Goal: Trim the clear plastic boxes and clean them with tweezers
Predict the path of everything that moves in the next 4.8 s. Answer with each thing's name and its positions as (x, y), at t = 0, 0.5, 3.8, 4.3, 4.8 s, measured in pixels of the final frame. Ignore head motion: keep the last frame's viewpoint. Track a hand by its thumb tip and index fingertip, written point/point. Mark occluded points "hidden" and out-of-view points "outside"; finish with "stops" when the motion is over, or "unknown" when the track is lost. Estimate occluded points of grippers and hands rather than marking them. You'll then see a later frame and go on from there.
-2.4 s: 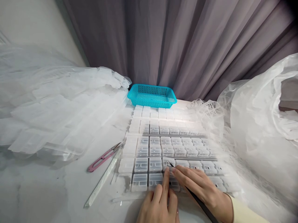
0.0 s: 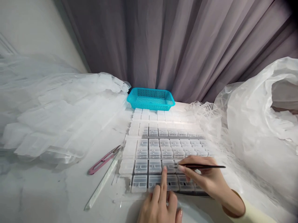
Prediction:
black tweezers: (200, 166) (190, 156) (160, 196) (160, 191) (182, 181)
right hand: (179, 167)/(178, 169) (174, 157)/(176, 162) outside/(158, 206) (175, 220)/(159, 197) (168, 179)/(160, 180)

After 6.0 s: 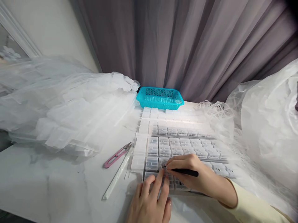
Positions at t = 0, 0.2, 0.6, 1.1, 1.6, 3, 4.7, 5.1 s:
black tweezers: (182, 171) (186, 181) (200, 165) (190, 172) (191, 179) (184, 151) (177, 186) (172, 186)
right hand: (168, 169)/(167, 180) (172, 176)/(166, 180) (183, 161)/(177, 160) (174, 172)/(168, 174) (177, 175)/(168, 176) (171, 154)/(172, 159) (157, 192)/(152, 196) (154, 192)/(149, 199)

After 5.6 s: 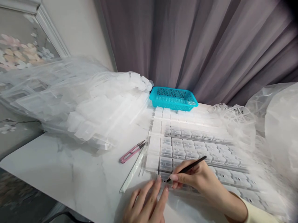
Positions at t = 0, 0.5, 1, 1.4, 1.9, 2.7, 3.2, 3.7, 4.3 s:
black tweezers: (187, 168) (192, 164) (194, 159) (189, 160) (186, 154) (187, 155) (185, 152) stops
right hand: (171, 178)/(172, 182) (177, 166)/(179, 172) (175, 169)/(175, 163) (171, 167)/(171, 166) (170, 160)/(172, 164) (170, 167)/(172, 163) (170, 156)/(173, 159) (170, 155)/(173, 157) (169, 154)/(174, 160)

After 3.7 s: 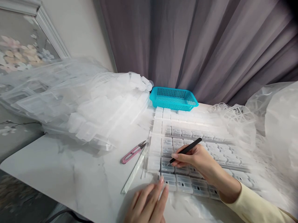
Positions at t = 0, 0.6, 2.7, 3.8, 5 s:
black tweezers: (186, 150) (186, 150) (189, 157) (173, 160) (164, 149)
left hand: (150, 205)/(167, 190) (150, 206)/(167, 191) (149, 203)/(166, 187) (149, 197)/(156, 184) (151, 196)/(157, 184)
right hand: (171, 155)/(174, 157) (170, 154)/(175, 159) (173, 164)/(177, 170) (158, 168)/(157, 171) (149, 160)/(156, 161)

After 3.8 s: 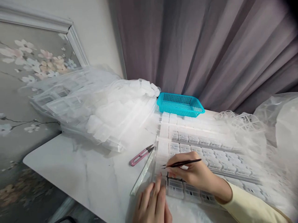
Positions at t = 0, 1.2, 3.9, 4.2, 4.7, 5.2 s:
black tweezers: (182, 163) (173, 152) outside outside (293, 147) outside
right hand: (168, 170)/(167, 173) (159, 162)/(165, 163) (297, 176)/(287, 179) (294, 159)/(286, 158) (272, 146)/(267, 144) (269, 156)/(269, 157)

